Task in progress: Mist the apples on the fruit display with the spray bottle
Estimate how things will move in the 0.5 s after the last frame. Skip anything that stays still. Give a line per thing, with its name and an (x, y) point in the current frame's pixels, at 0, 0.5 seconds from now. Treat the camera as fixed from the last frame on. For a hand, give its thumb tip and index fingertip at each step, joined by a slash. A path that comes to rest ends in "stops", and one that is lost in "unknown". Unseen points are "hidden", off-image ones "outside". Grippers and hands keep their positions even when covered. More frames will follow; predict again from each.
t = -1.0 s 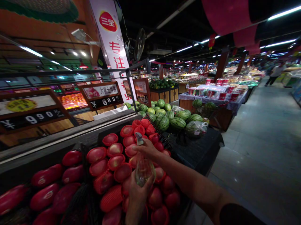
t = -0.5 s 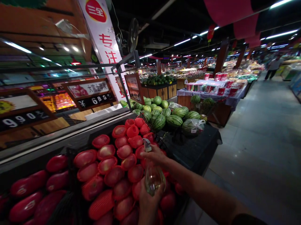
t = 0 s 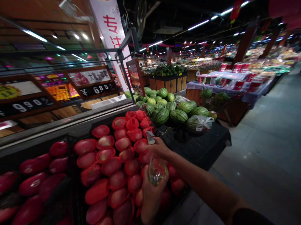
clear spray bottle with gray nozzle: (156, 162) (154, 149)
left hand: (165, 174)/(154, 165) (164, 159)/(153, 151)
right hand: (146, 148)/(151, 147) (145, 135)/(150, 136)

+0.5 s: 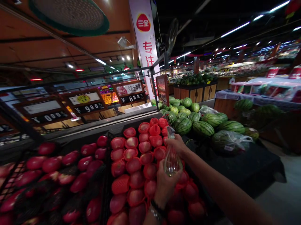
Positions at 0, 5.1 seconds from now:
clear spray bottle with gray nozzle: (172, 156) outside
right hand: (165, 141)/(169, 142) outside

